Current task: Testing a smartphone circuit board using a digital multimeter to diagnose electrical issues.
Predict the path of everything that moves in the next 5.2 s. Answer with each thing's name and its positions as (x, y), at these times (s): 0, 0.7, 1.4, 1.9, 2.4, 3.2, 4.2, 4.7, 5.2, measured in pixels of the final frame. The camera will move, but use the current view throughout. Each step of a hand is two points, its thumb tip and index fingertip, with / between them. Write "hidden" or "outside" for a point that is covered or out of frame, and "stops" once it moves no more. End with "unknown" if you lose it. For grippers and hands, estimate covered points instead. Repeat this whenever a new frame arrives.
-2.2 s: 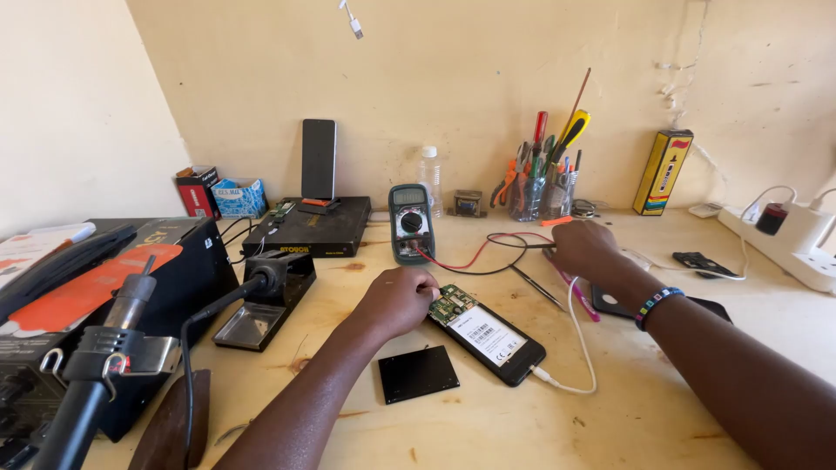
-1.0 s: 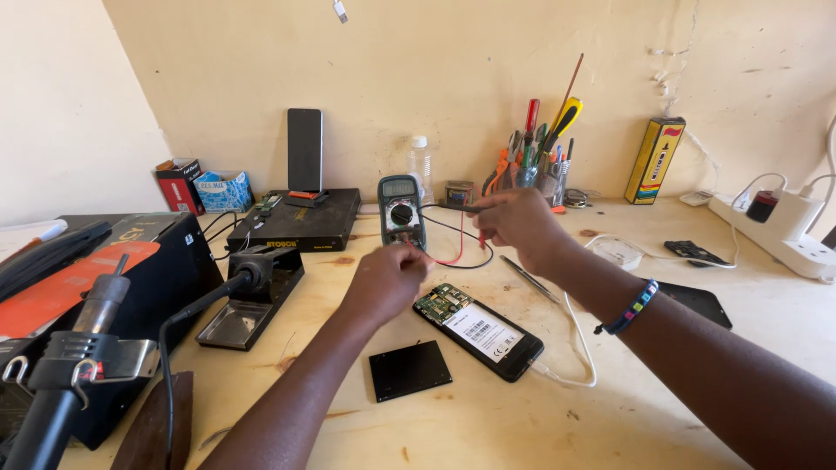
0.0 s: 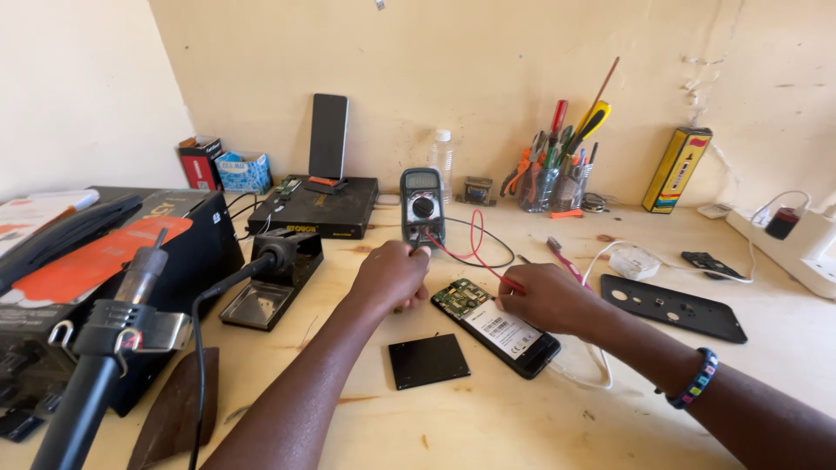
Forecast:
opened smartphone with exposed circuit board: (495, 328) (492, 326) (492, 284) (488, 279) (487, 283) (487, 284) (485, 301) (487, 318) (487, 324)
red multimeter probe: (513, 283) (498, 282) (509, 239) (526, 252) (523, 254) (523, 254) (517, 266) (515, 276) (510, 286)
black multimeter probe: (414, 251) (426, 276) (421, 245) (424, 236) (423, 239) (424, 239) (410, 244) (416, 255) (417, 257)
left hand: (432, 256)/(430, 282) (437, 281)/(436, 293) (440, 239)/(439, 235) (444, 218)/(439, 220) (444, 217)/(440, 218) (446, 219)/(442, 219) (436, 241)/(425, 240) (448, 267)/(434, 263) (446, 266)/(434, 264)
right hand: (501, 302)/(504, 300) (497, 298)/(506, 301) (510, 269)/(500, 269) (502, 268)/(493, 260) (504, 270)/(491, 262) (505, 273)/(493, 262) (503, 285)/(496, 281) (501, 304)/(499, 302) (497, 298)/(497, 303)

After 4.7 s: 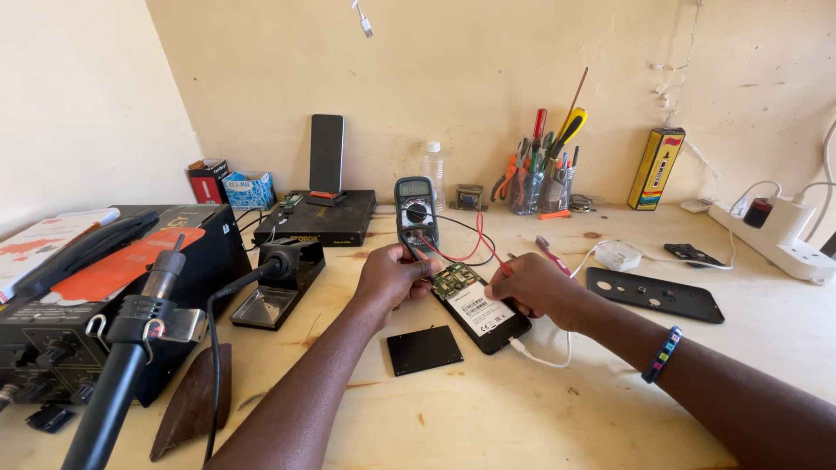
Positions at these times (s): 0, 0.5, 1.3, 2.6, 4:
red multimeter probe: (504, 270) (500, 280) (506, 254) (457, 280) (409, 246)
black multimeter probe: (411, 255) (412, 257) (423, 252) (469, 243) (486, 252)
left hand: (441, 264)/(429, 262) (439, 264)/(429, 264) (442, 259)/(439, 258) (480, 252)/(477, 250) (416, 251)/(407, 234)
right hand: (493, 297)/(491, 295) (488, 291)/(489, 296) (494, 259)/(489, 276) (472, 287)/(462, 243) (470, 269)/(477, 266)

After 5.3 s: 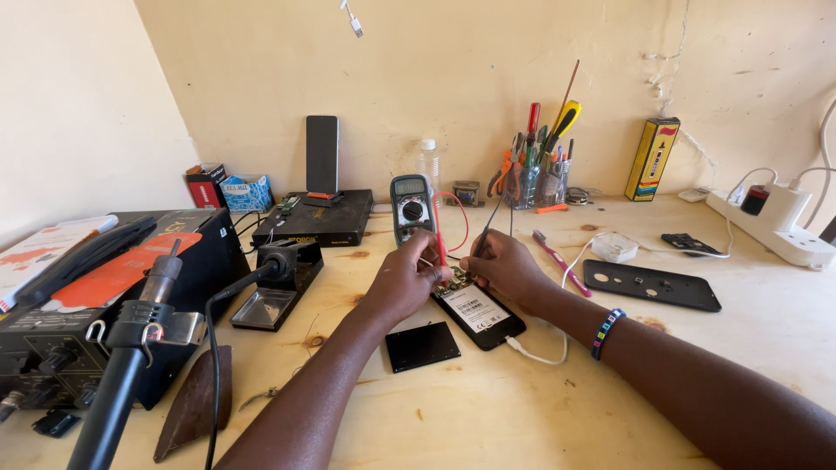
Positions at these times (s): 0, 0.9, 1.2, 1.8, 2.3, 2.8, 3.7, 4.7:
red multimeter probe: (441, 252) (455, 259) stops
left hand: (451, 271)/(445, 254) (458, 280)/(455, 266) stops

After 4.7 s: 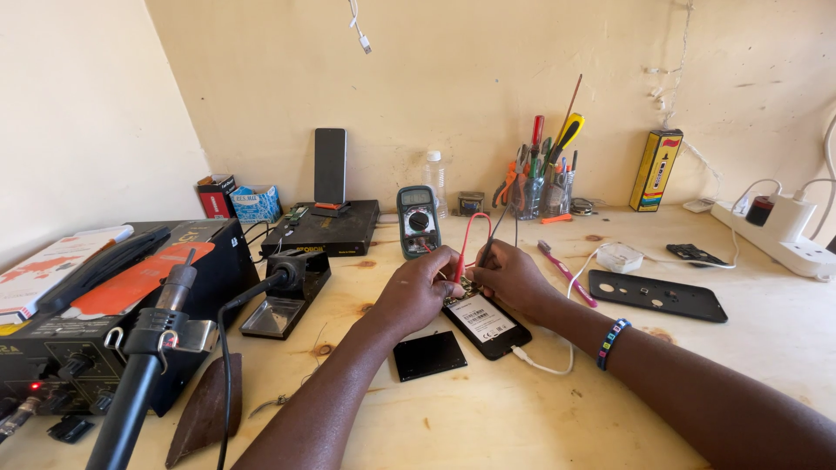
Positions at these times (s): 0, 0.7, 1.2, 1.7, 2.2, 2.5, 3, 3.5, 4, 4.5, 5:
red multimeter probe: (460, 268) (458, 267) (460, 268) (461, 268) (456, 263) (459, 264) (462, 267) (459, 265) (438, 252) stops
left hand: (460, 289)/(460, 279) (462, 288)/(460, 272) (463, 287)/(462, 277) (463, 288)/(460, 278) (461, 284)/(458, 269) (464, 285)/(461, 272) (464, 288)/(461, 278) (462, 286)/(460, 272) (448, 267)/(442, 253) (440, 267)/(432, 258) (443, 273)/(433, 264)
right hand: (472, 275)/(476, 270) (469, 276)/(476, 270) (471, 275)/(476, 269) (469, 275)/(476, 271) (471, 276)/(476, 271) (471, 277)/(477, 270) (470, 276)/(477, 271) (471, 275)/(476, 270) (473, 275)/(477, 266) (477, 280)/(473, 270) (463, 297)/(459, 284)

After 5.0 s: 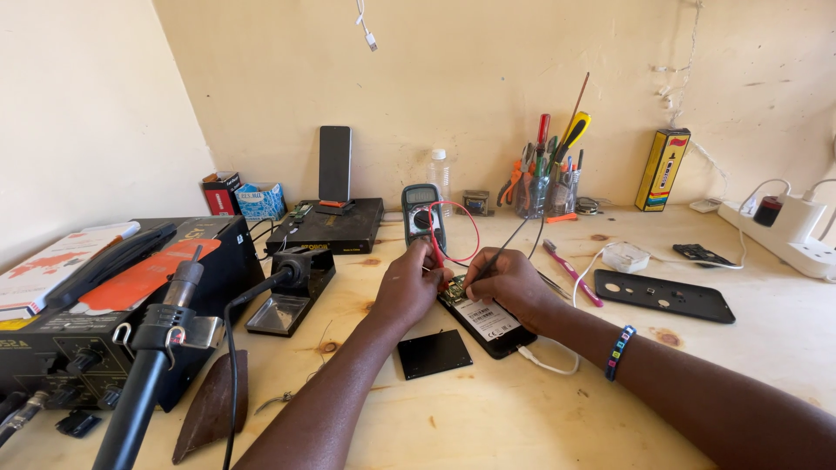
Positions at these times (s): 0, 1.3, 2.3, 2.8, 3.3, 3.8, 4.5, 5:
black multimeter probe: (486, 269) (484, 272) (483, 274) (482, 273) (483, 273) (482, 274) (482, 274) (479, 227)
right hand: (469, 297)/(464, 283) (466, 308)/(459, 290) (467, 308)/(458, 291) (468, 310)/(459, 291) (468, 312)/(459, 292) (467, 311)/(457, 292) (467, 309)/(460, 292) (458, 227)/(454, 238)

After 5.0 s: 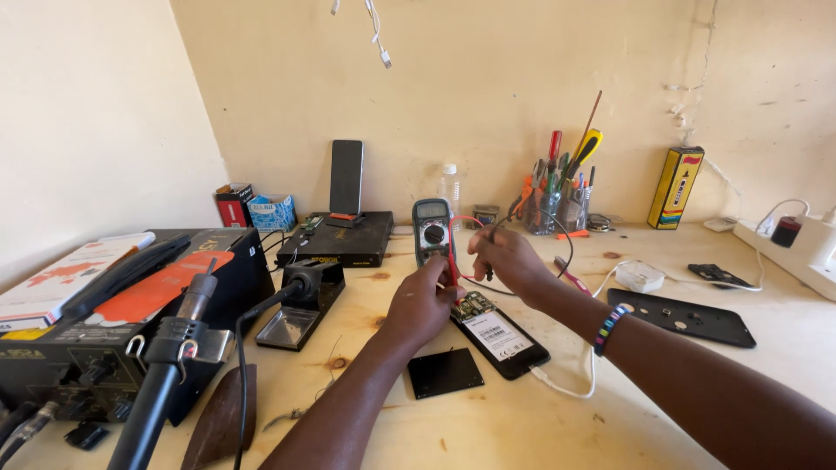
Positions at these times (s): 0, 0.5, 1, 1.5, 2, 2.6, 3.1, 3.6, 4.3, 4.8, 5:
black multimeter probe: (491, 242) (444, 225) (442, 223) (442, 222) (457, 220) (505, 279) (512, 273) (512, 275) (498, 285) stops
right hand: (471, 241)/(466, 252) (437, 239)/(441, 236) (429, 240)/(441, 239) (429, 239)/(441, 239) (447, 223)/(453, 237) (503, 249)/(496, 277) (491, 287)/(493, 286) (490, 295)/(488, 289) (483, 311)/(479, 303) (476, 314)/(474, 305) (475, 314)/(475, 304)

